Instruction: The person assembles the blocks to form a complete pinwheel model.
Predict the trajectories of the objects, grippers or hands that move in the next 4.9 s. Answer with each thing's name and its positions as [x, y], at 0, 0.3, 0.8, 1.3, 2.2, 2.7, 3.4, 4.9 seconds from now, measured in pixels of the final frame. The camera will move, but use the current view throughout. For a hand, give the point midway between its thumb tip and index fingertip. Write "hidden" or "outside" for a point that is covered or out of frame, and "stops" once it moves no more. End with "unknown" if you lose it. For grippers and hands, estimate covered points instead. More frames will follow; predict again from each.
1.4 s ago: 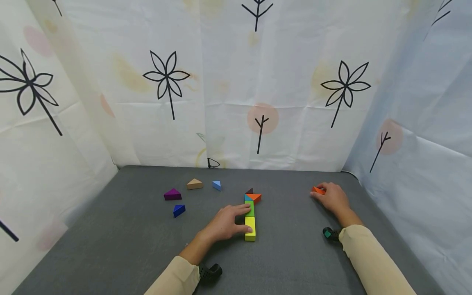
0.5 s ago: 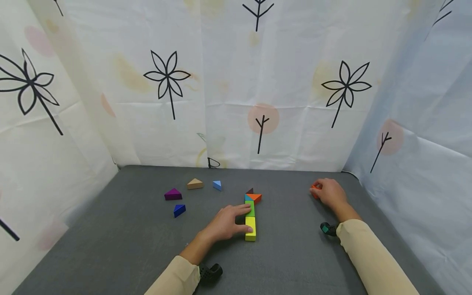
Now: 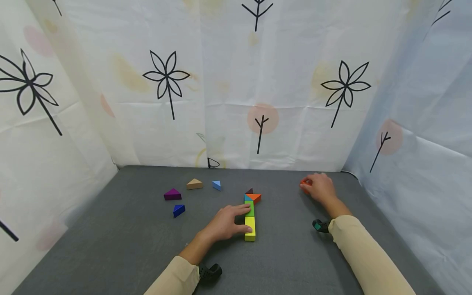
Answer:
orange triangular block: [305, 183] [299, 180] [284, 178] [272, 178] [259, 182] [259, 184] [256, 184] [248, 187]
right hand: [302, 185] [295, 183] [281, 181] [268, 181] [254, 183] [265, 181] [258, 183] [249, 187]

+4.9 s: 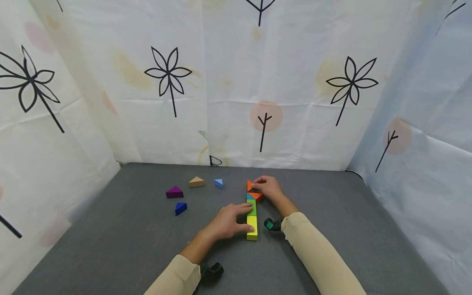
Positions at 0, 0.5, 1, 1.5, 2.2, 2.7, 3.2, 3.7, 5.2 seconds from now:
light blue triangular block: [219, 183] [219, 183] [219, 183] [219, 183] [219, 183] [219, 183] [221, 184] [225, 183] [244, 189]
right hand: [252, 186] [253, 183] [262, 190] [257, 206] [251, 217] stops

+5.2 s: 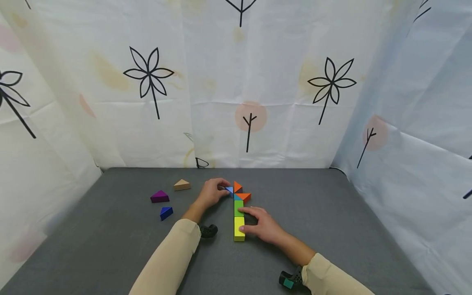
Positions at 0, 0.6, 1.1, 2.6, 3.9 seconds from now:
left hand: [228, 190] [229, 190] [230, 188] [201, 181] [183, 183]

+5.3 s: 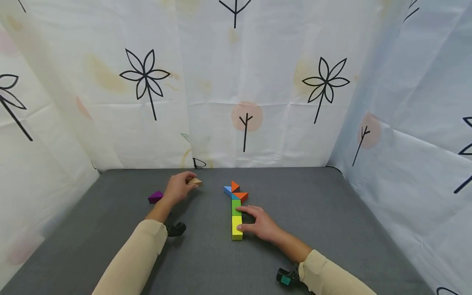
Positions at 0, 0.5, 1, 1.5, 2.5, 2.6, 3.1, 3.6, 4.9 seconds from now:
tan wooden triangular block: [195, 182] [207, 185] [217, 190] [221, 191] stops
left hand: [195, 182] [207, 185] [218, 190] [221, 191] [223, 190] [223, 189] [218, 186] [199, 177] [167, 205]

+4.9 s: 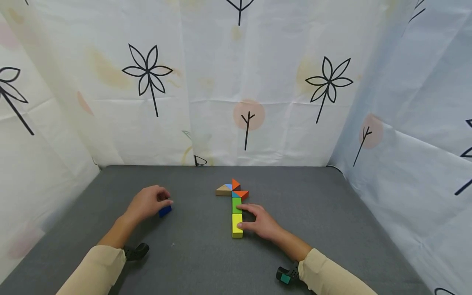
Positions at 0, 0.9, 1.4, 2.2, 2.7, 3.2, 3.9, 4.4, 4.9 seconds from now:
dark blue triangular block: [165, 211] [172, 202] [187, 196] [210, 197] [221, 197] [225, 195] stops
left hand: [168, 202] [172, 206] [188, 200] [211, 201] [222, 200] [225, 197] [224, 197] [225, 197] [220, 194]

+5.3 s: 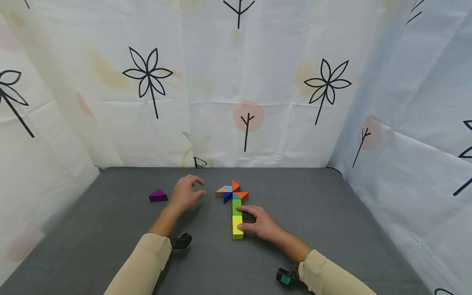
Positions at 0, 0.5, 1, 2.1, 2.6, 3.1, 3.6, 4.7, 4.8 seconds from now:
purple triangular block: [159, 196] [159, 196] [159, 196] [164, 191] [177, 188] [192, 190] [207, 195] [218, 205] [220, 206]
left hand: [202, 189] [182, 191] [168, 193] [163, 191] [175, 187] [191, 189] [207, 195] [215, 211] [217, 212]

